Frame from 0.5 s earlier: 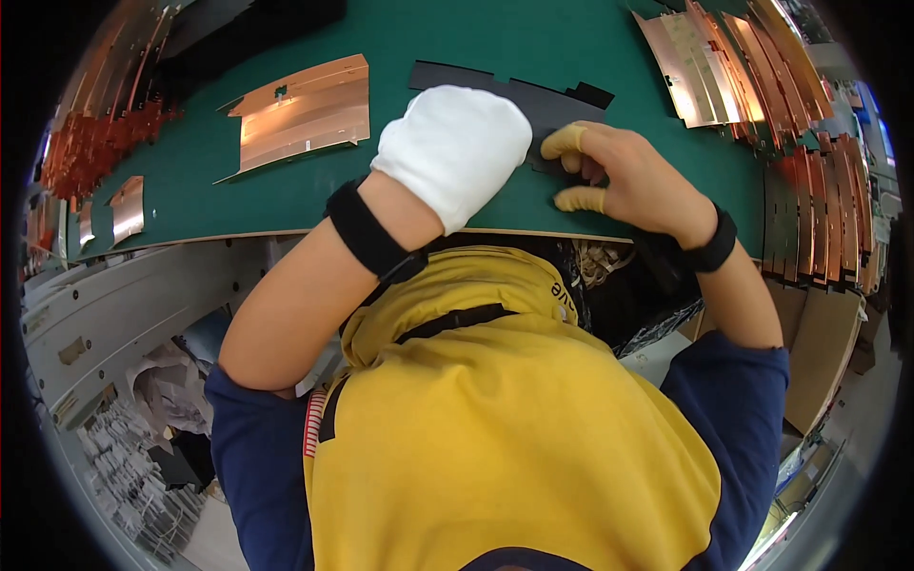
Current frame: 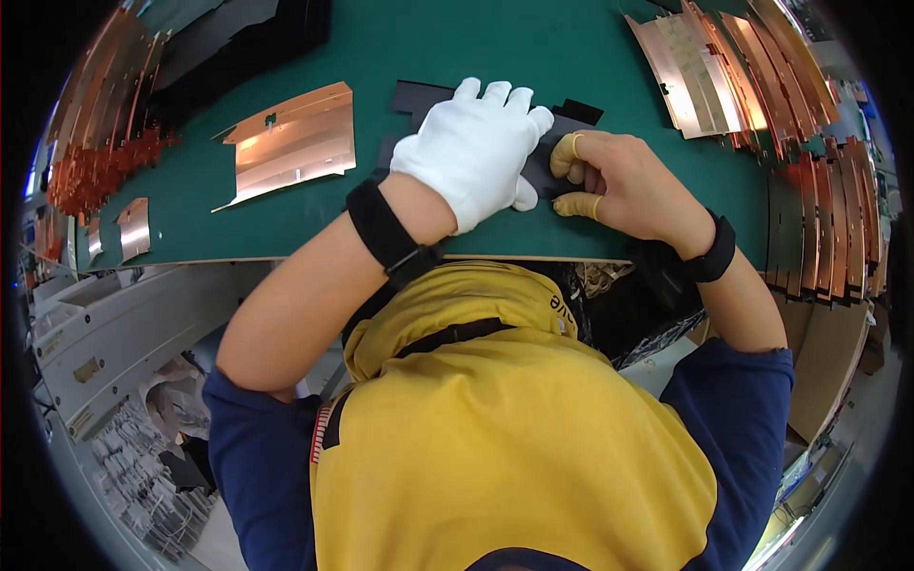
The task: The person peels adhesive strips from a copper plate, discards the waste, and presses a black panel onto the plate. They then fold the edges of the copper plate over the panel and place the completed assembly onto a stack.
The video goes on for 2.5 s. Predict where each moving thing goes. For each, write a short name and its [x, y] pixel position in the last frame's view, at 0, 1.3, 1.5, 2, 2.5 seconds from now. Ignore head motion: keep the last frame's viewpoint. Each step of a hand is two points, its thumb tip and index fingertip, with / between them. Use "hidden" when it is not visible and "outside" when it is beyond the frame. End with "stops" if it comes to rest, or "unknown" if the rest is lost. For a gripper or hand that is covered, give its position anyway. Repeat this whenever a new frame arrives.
left hand: [514, 189]/[527, 123] [447, 191]/[456, 67] [453, 186]/[465, 70] [454, 175]/[479, 76] [466, 166]/[481, 68]
right hand: [563, 210]/[563, 172] [509, 216]/[512, 174] [507, 207]/[510, 177] [494, 204]/[497, 163] [482, 198]/[481, 152]

